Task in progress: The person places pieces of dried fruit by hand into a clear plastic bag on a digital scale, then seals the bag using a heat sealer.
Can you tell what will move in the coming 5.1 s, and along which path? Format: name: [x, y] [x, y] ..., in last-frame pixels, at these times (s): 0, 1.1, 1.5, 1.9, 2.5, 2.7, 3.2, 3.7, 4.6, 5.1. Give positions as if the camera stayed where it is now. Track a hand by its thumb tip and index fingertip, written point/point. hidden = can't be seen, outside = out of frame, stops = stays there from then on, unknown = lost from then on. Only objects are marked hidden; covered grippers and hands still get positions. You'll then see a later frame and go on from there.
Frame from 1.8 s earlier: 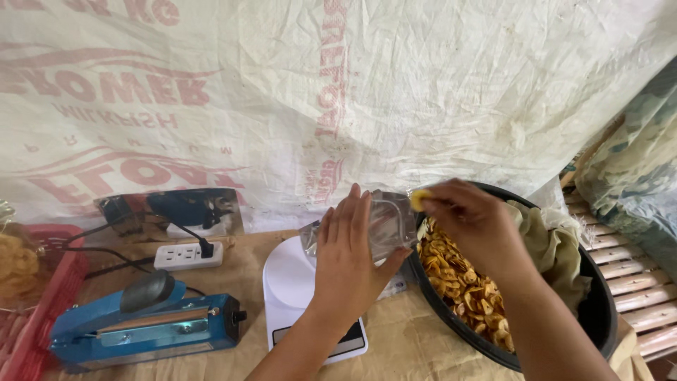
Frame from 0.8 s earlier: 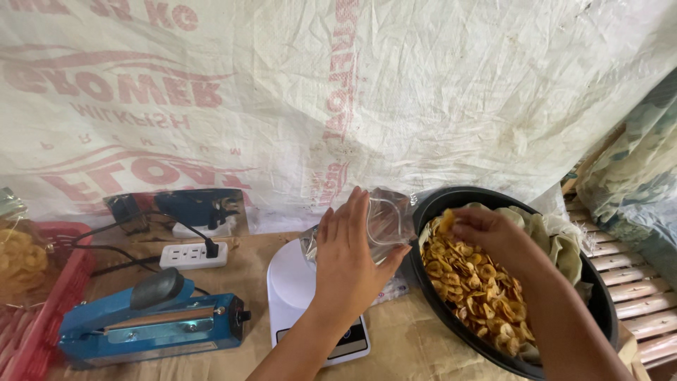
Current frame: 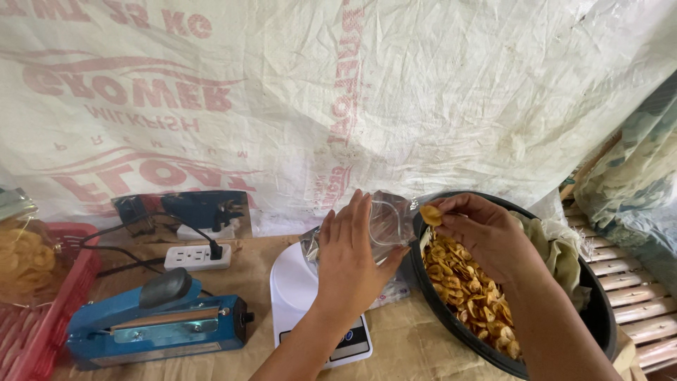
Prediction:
clear plastic zip pouch with foil back: [381, 228] [379, 224] [378, 224] [376, 224] [388, 232] [392, 235] [386, 229] stops
yellow banana chip: hidden [485, 242] [481, 244] [481, 243] [470, 235] [461, 224] hidden hidden hidden hidden
left hand: [402, 249]/[365, 196] [401, 248]/[364, 195] [399, 248]/[362, 195] [398, 246]/[362, 194] [410, 257]/[379, 203] [413, 261]/[384, 207] [407, 252]/[371, 198] [413, 259]/[379, 205] [409, 253]/[371, 200] [411, 253]/[375, 201]
right hand: [450, 213]/[443, 210] [502, 244]/[486, 231] [488, 250]/[486, 237] [487, 247]/[486, 239] [478, 226]/[469, 229] [467, 217]/[461, 216] [455, 265]/[452, 259] [465, 259]/[461, 245] [461, 273]/[457, 261] [485, 252]/[479, 249]

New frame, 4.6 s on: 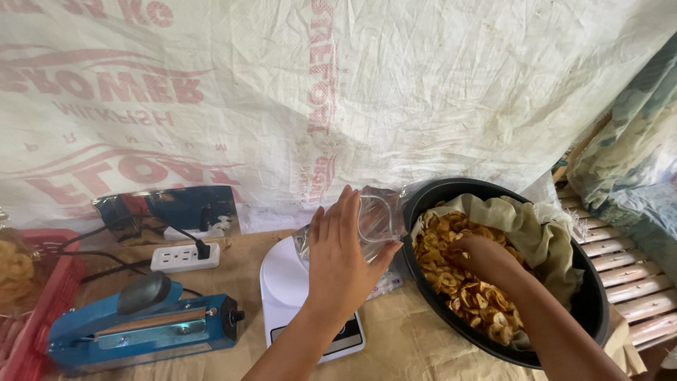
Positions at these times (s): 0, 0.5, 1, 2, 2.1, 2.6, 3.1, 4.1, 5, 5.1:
clear plastic zip pouch with foil back: [370, 222] [375, 223] [374, 223] [370, 228] [369, 227] [346, 210] [351, 212] [355, 213] [382, 232] [379, 232]
yellow banana chip: hidden hidden hidden hidden hidden hidden hidden hidden [410, 210] [382, 235]
left hand: [397, 246]/[355, 193] [399, 246]/[359, 194] [399, 245]/[359, 196] [397, 249]/[354, 195] [397, 248]/[352, 195] [379, 230]/[314, 180] [383, 231]/[323, 182] [386, 231]/[326, 182] [408, 255]/[370, 202] [409, 254]/[366, 201]
right hand: [454, 263]/[450, 251] [477, 241]/[471, 238] [476, 238]/[469, 229] [385, 198]/[382, 192] [382, 199]/[382, 192] [473, 227]/[475, 227] [459, 274]/[454, 260] [472, 274]/[458, 254] [425, 210]/[421, 194] [414, 206]/[410, 189]

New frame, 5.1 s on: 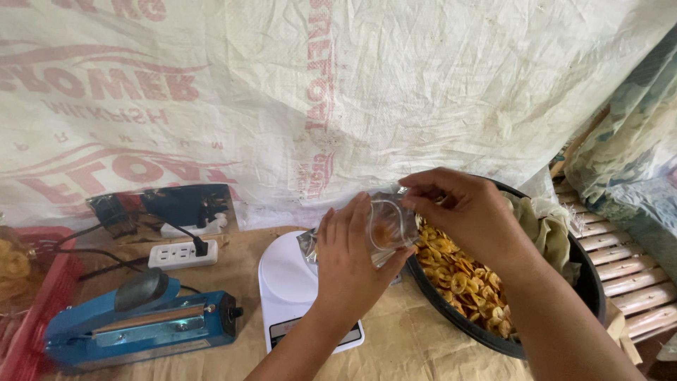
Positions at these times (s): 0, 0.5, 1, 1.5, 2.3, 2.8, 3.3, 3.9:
clear plastic zip pouch with foil back: [379, 230] [372, 222] [372, 224] [362, 216] [365, 218] [363, 217] [335, 203] [358, 214]
left hand: [409, 251]/[365, 198] [402, 245]/[356, 191] [399, 245]/[356, 193] [394, 235]/[341, 184] [395, 238]/[345, 186] [391, 237]/[342, 188] [368, 218]/[308, 174] [390, 232]/[338, 183]
right hand: [414, 203]/[410, 186] [442, 246]/[453, 244] [413, 191]/[414, 182] [461, 247]/[464, 245] [461, 235]/[467, 236] [399, 198]/[405, 190] [475, 263]/[473, 254] [492, 232]/[488, 229]

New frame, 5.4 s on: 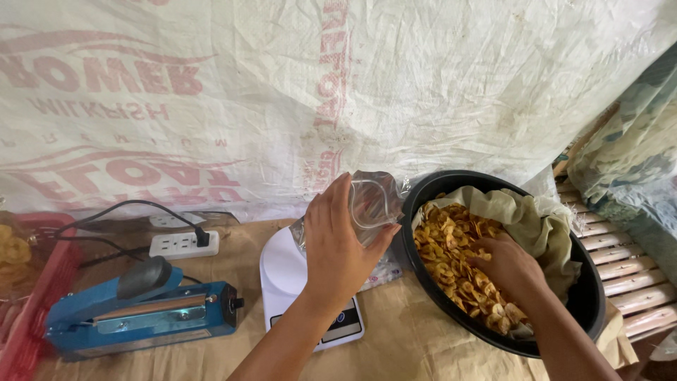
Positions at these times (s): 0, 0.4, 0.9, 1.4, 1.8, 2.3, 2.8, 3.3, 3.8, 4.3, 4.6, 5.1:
left hand: [395, 226]/[347, 176] [397, 226]/[347, 176] [401, 231]/[355, 180] [401, 234]/[354, 183] [400, 234]/[352, 181] [402, 232]/[352, 180] [401, 232]/[354, 180] [402, 234]/[353, 183] [386, 219]/[331, 171] [389, 220]/[334, 171] stops
right hand: [468, 258]/[478, 247] [500, 259]/[495, 252] [477, 250]/[477, 247] [413, 192]/[408, 177] [436, 250]/[438, 244] [451, 269]/[445, 262] [443, 265]/[446, 264] [409, 187]/[408, 172] [479, 309]/[458, 268] [518, 253]/[516, 244] [474, 265]/[474, 242] [496, 267]/[497, 263]

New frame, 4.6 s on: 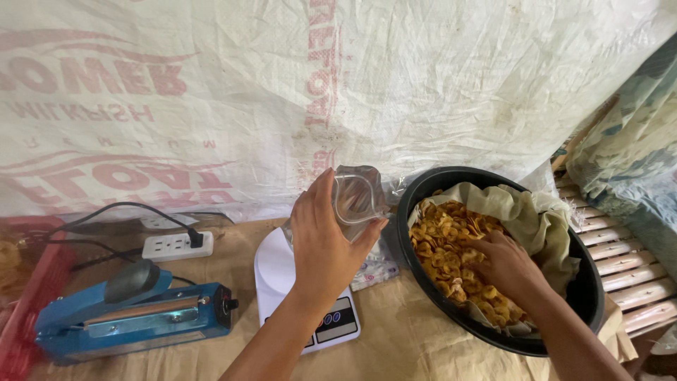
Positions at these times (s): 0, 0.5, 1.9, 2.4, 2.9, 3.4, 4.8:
clear plastic zip pouch with foil back: [354, 202] [352, 201] [364, 211] [340, 197] [344, 197] [345, 199] [360, 211]
left hand: [383, 222]/[329, 172] [382, 220]/[328, 171] [393, 232]/[343, 181] [372, 215]/[313, 166] [376, 216]/[318, 166] [376, 219]/[317, 167] [390, 230]/[340, 177]
right hand: [468, 263]/[468, 240] [491, 264]/[492, 260] [422, 188]/[420, 177] [485, 306]/[495, 263] [467, 251]/[467, 242] [498, 246]/[498, 239] [451, 197]/[452, 188]

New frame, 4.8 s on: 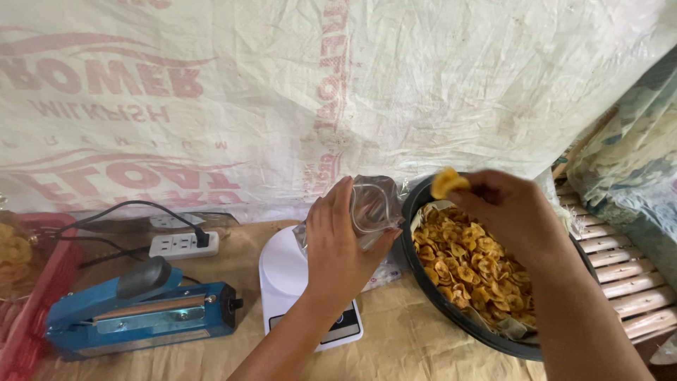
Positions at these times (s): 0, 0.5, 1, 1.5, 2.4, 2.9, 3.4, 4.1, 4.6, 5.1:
clear plastic zip pouch with foil back: [367, 212] [365, 211] [357, 206] [361, 206] [362, 207] [361, 209] [362, 210] [367, 212] [348, 199] [347, 199]
small clump of banana chips: [449, 183] [386, 190] hidden hidden hidden hidden hidden hidden hidden hidden
left hand: [396, 231]/[348, 179] [394, 231]/[343, 180] [387, 224]/[335, 175] [389, 224]/[339, 175] [392, 225]/[339, 176] [393, 229]/[340, 177] [393, 229]/[340, 178] [395, 230]/[345, 180] [379, 219]/[321, 171] [376, 218]/[319, 169]
right hand: [455, 201]/[456, 192] [390, 200]/[389, 189] [464, 242]/[472, 236] [496, 241]/[499, 234] [465, 259]/[466, 246] [460, 260]/[463, 248] [457, 261]/[463, 252] [437, 190]/[439, 177] [467, 279]/[486, 248] [485, 239]/[492, 231]

